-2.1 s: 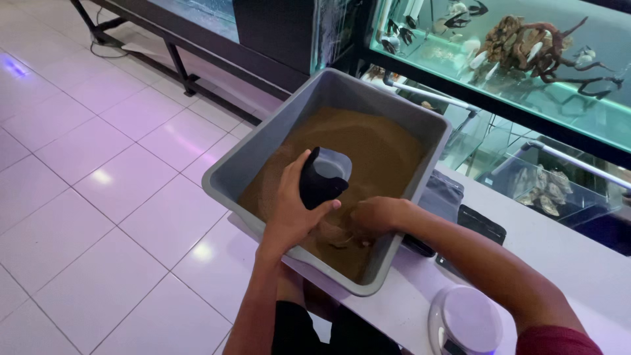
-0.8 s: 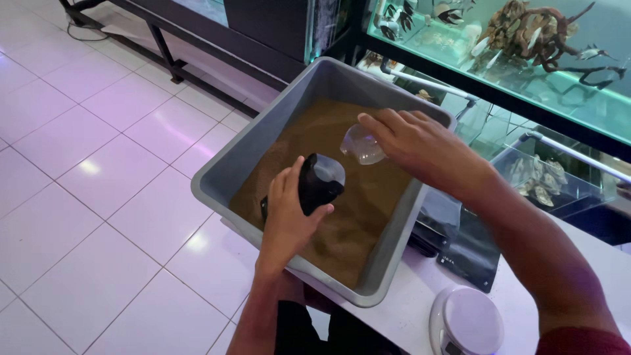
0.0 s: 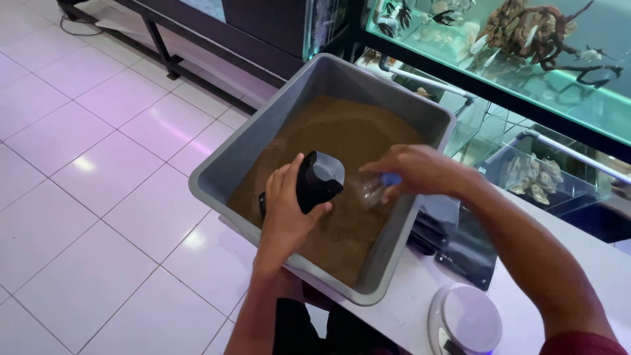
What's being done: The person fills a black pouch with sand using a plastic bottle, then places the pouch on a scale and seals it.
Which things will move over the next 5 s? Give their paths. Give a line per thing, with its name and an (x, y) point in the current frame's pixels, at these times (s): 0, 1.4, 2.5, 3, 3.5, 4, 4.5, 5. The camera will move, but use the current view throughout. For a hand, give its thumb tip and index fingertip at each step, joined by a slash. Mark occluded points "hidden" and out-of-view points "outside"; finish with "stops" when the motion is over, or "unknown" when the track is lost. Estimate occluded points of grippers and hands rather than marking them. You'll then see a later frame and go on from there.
black pouch: (317, 181) (312, 179) (321, 184) (321, 185) (333, 197) (324, 185) (323, 185) (330, 191)
clear cut plastic bottle scoop with blue cap: (376, 188) (342, 211) (352, 203) (365, 217) (379, 162) (362, 162) (355, 225) (390, 154)
left hand: (329, 206)/(300, 154) (322, 202)/(290, 154) (332, 209)/(303, 159) (333, 209)/(303, 158) (344, 222)/(324, 170) (335, 212)/(305, 161) (335, 208)/(304, 159) (339, 215)/(317, 166)
right hand: (381, 206)/(365, 170) (362, 227)/(359, 223) (372, 196)/(366, 198) (376, 233)/(378, 223) (411, 169)/(381, 139) (387, 167)/(371, 155) (354, 244)/(363, 230) (416, 162)/(397, 132)

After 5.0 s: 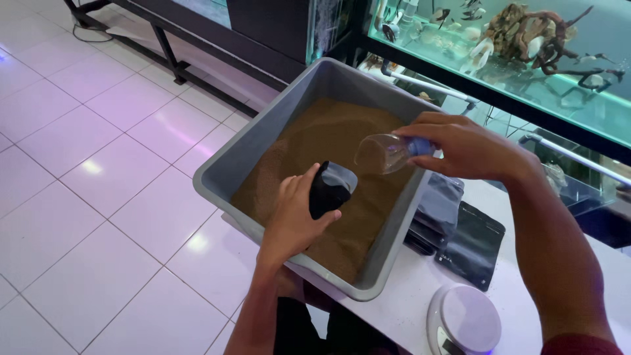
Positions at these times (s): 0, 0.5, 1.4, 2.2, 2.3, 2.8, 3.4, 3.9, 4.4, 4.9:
black pouch: (330, 189) (317, 181) (322, 184) (322, 182) (321, 181) (322, 182) (327, 189) (319, 181) (321, 182) (327, 191)
clear cut plastic bottle scoop with blue cap: (388, 154) (357, 169) (387, 159) (347, 216) (340, 233) (379, 181) (359, 156) (331, 232) (376, 186) (354, 161)
left hand: (339, 213)/(318, 165) (327, 202)/(298, 156) (333, 208)/(307, 161) (332, 202)/(305, 158) (331, 202)/(304, 157) (333, 205)/(307, 161) (337, 213)/(316, 166) (330, 200)/(303, 160) (332, 204)/(306, 159) (337, 213)/(315, 167)
right hand: (414, 162)/(395, 133) (379, 173)/(363, 160) (406, 170)/(396, 142) (340, 214)/(344, 211) (344, 246)/(347, 236) (388, 189)/(383, 170) (391, 165)/(369, 147) (342, 228)/(341, 231) (382, 197)/(380, 183) (389, 171)/(367, 146)

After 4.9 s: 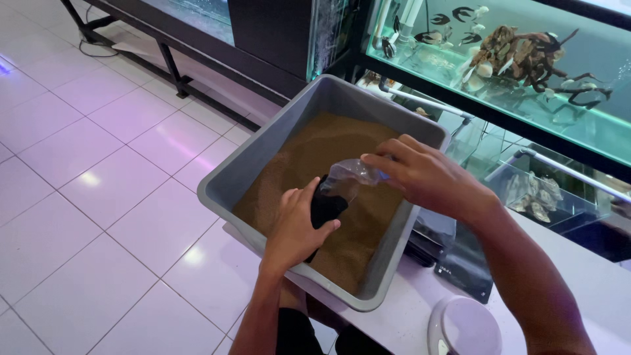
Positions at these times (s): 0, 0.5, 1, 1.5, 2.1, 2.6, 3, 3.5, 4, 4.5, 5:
clear cut plastic bottle scoop with blue cap: (355, 174) (347, 213) (372, 197) (356, 169) (343, 223) (379, 185) (360, 175) (363, 228) (379, 209) (362, 169) (350, 232)
right hand: (389, 183)/(367, 159) (363, 211)/(358, 208) (382, 206)/(377, 190) (389, 179)/(368, 158) (351, 220)/(348, 220) (393, 192)/(385, 175) (391, 185)/(372, 161) (376, 220)/(375, 222) (385, 218)/(384, 211) (394, 179)/(372, 156) (364, 229)/(360, 224)

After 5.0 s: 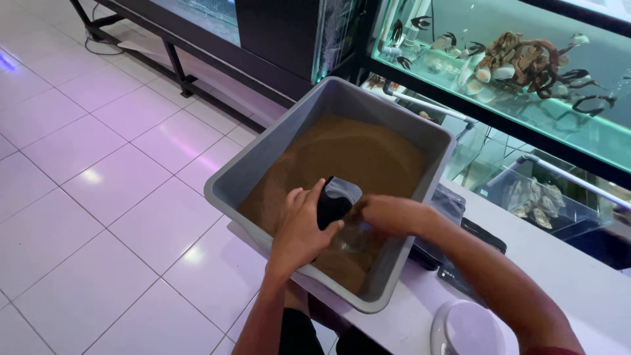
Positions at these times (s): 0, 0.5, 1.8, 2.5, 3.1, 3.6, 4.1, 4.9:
clear cut plastic bottle scoop with blue cap: (354, 235) (381, 219) (356, 249) (382, 172) (360, 218) (371, 224) (390, 171) (350, 250)
right hand: (369, 232)/(364, 226) (391, 231)/(394, 219) (360, 265)/(360, 255) (409, 179)/(393, 156) (378, 216)/(372, 214) (380, 241)/(378, 228) (416, 181)/(394, 154) (355, 267)/(359, 257)

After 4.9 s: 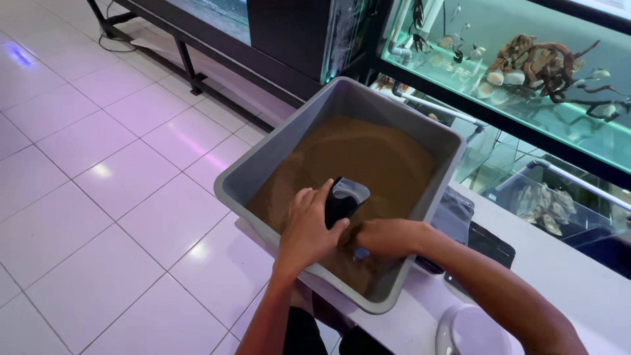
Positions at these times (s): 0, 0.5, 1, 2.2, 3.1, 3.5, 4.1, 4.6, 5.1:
clear cut plastic bottle scoop with blue cap: (358, 251) (407, 200) (377, 184) (410, 193) (381, 205) (367, 248) (402, 172) (389, 161) (356, 250)
right hand: (362, 269)/(366, 259) (424, 206)/(414, 192) (413, 191)/(388, 172) (427, 197)/(414, 180) (403, 208)/(394, 200) (370, 268)/(368, 257) (421, 180)/(412, 152) (415, 179)/(401, 155) (356, 271)/(359, 258)

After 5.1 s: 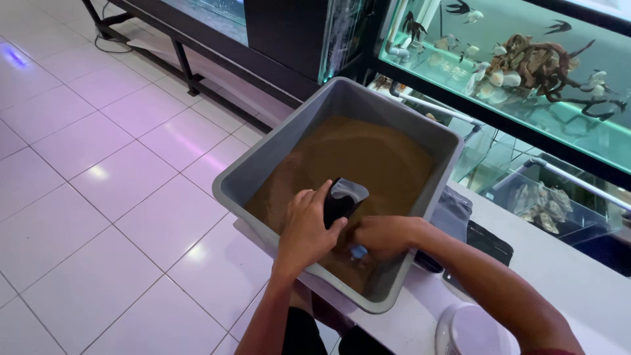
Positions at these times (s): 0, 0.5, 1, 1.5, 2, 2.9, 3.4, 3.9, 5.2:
clear cut plastic bottle scoop with blue cap: (356, 250) (406, 196) (373, 173) (362, 240) (388, 217) (379, 171) (355, 248) (403, 184) (364, 250)
right hand: (356, 271)/(358, 259) (420, 201)/(411, 186) (405, 188)/(387, 164) (366, 251)/(362, 238) (398, 231)/(394, 220) (403, 184)/(387, 162) (347, 265)/(357, 255) (418, 188)/(408, 168) (370, 269)/(365, 260)

